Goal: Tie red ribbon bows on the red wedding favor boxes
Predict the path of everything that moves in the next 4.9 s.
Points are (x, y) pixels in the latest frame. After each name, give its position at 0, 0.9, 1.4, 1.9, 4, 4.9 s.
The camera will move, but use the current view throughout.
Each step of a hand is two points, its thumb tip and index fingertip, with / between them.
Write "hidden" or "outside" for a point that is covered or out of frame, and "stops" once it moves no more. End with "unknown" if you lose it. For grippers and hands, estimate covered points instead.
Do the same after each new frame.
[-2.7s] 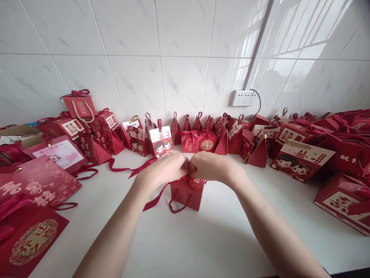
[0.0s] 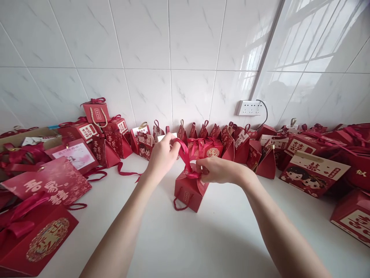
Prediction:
red favor box with cord handles: (191, 190) (183, 211) (199, 215) (202, 215) (199, 221) (210, 209)
red satin ribbon: (188, 161) (195, 145) (203, 137) (208, 140) (206, 141) (209, 138)
left hand: (177, 145)/(177, 147) (175, 143)/(177, 138) (188, 137)/(186, 150) (185, 129)/(184, 138) (199, 136)/(198, 147) (193, 129)/(195, 146)
right hand: (207, 179)/(206, 177) (209, 153)/(210, 160) (219, 133)/(213, 143) (230, 135)/(229, 143) (215, 144)/(213, 145) (216, 142)/(214, 148)

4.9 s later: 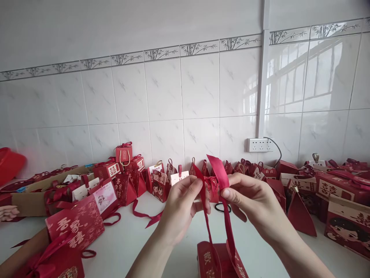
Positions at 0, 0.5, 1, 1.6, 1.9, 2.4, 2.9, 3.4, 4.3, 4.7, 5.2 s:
red favor box with cord handles: (221, 263) (220, 263) (217, 269) (222, 268) (222, 269) (221, 271) (223, 271) (225, 276) outside (215, 276) outside
red satin ribbon: (215, 185) (213, 187) (214, 191) (216, 191) (215, 190) (223, 196) (220, 192) (212, 196) (219, 196) (215, 196) (220, 199)
left hand: (202, 177)/(204, 192) (201, 178)/(203, 194) (204, 178)/(198, 191) (208, 183)/(209, 186) (209, 185)/(211, 188) (227, 205)/(226, 202) (217, 193)/(221, 194) (207, 182)/(211, 187) (219, 195)/(224, 199) (216, 192)/(221, 196) (220, 198)/(223, 201)
right hand: (220, 191)/(221, 194) (217, 195)/(217, 198) (217, 199)/(217, 198) (216, 198)/(214, 200) (215, 200)/(217, 203) (214, 204)/(223, 201) (221, 199)/(224, 199) (223, 209)/(219, 214) (219, 210)/(220, 195) (221, 202)/(215, 194) (231, 206)/(220, 193)

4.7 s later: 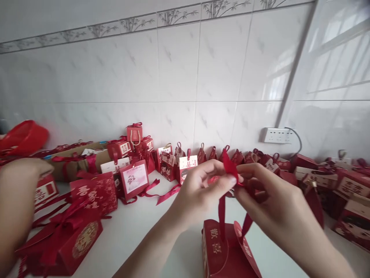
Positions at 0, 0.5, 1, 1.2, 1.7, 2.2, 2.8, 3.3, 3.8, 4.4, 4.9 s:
red favor box with cord handles: (228, 251) (234, 258) (237, 257) (239, 255) (244, 255) (246, 255) (248, 261) (247, 260) (246, 258) (250, 261) (255, 262)
red satin ribbon: (232, 179) (238, 182) (240, 183) (238, 181) (240, 181) (250, 182) (250, 186) (253, 187) (251, 183) (262, 189) (268, 197)
left hand: (236, 175)/(241, 179) (239, 181)/(242, 184) (241, 179)/(244, 183) (240, 178)/(241, 181) (233, 174)/(235, 173) (244, 175)/(255, 175) (251, 179)/(258, 183) (251, 183)/(257, 193) (245, 178)/(255, 185) (254, 187)/(267, 191) (260, 194)/(274, 204)
right hand: (237, 185)/(232, 177) (248, 191)/(238, 177) (246, 188)/(246, 191) (248, 191)/(244, 190) (255, 183)/(238, 181) (269, 173)/(260, 148) (268, 178)/(261, 159) (276, 173)/(275, 163) (260, 174)/(258, 184) (264, 172)/(271, 186) (281, 167)/(289, 186)

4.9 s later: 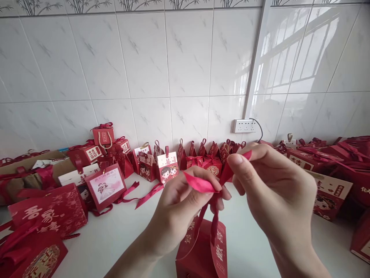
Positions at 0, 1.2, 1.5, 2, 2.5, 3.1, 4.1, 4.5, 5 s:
red favor box with cord handles: (202, 251) (203, 272) (205, 263) (205, 276) outside outside outside stops
red satin ribbon: (219, 185) (206, 235) (208, 237) (208, 245) outside outside outside outside outside
left hand: (212, 184)/(222, 192) (155, 205)/(151, 209) (151, 224)/(147, 220) (187, 242)/(182, 254) outside outside outside outside outside
right hand: (227, 156)/(236, 172) outside outside (226, 256)/(224, 273) outside outside outside outside outside

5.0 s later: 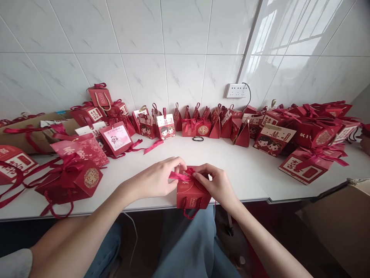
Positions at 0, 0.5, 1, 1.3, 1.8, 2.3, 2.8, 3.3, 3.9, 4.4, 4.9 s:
red satin ribbon: (186, 175) (189, 172) (189, 172) (190, 173) (192, 173) (194, 175) (196, 177) (196, 176) (195, 179) (191, 178) (194, 178)
left hand: (177, 179)/(184, 174) (190, 170)/(190, 175) (194, 162)/(191, 164) (190, 170)/(188, 171) (189, 176)/(191, 175) (193, 171)/(193, 174) (191, 171)/(190, 174) (191, 174)/(190, 176) (183, 179)/(181, 183) (182, 178)/(180, 185) (182, 179)/(181, 188)
right hand: (194, 173)/(193, 175) (193, 174)/(190, 175) (193, 174)/(189, 175) (194, 173)/(193, 175) (196, 173)/(196, 175) (197, 173)/(196, 176) (205, 180)/(200, 180) (204, 177)/(199, 181) (210, 180)/(208, 180) (197, 177)/(206, 190) (202, 179)/(211, 189)

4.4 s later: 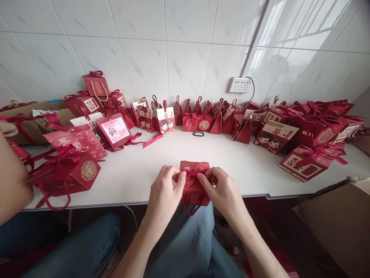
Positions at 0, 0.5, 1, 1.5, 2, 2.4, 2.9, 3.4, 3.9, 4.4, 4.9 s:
red favor box with cord handles: (195, 184) (196, 183) (195, 183) (194, 183) (191, 189) stops
red satin ribbon: (193, 173) (196, 173) (194, 172) (193, 175) (192, 182) (192, 182) (190, 183) stops
left hand: (183, 172)/(181, 179) (183, 174)/(182, 182) (182, 173)/(178, 183) (177, 174)/(178, 174) (178, 163)/(174, 170) (168, 160)/(165, 169) (179, 188)/(174, 200) (177, 186)/(165, 204) (172, 183)/(164, 197) (169, 186)/(163, 200) (174, 182)/(163, 198)
right hand: (199, 172)/(207, 185) (204, 174)/(212, 185) (201, 172)/(212, 187) (205, 174)/(212, 185) (203, 178)/(212, 188) (204, 178)/(213, 190) (203, 179)/(213, 194) (202, 177)/(214, 193) (204, 176)/(213, 191) (206, 178)/(215, 192) (206, 177)/(214, 194)

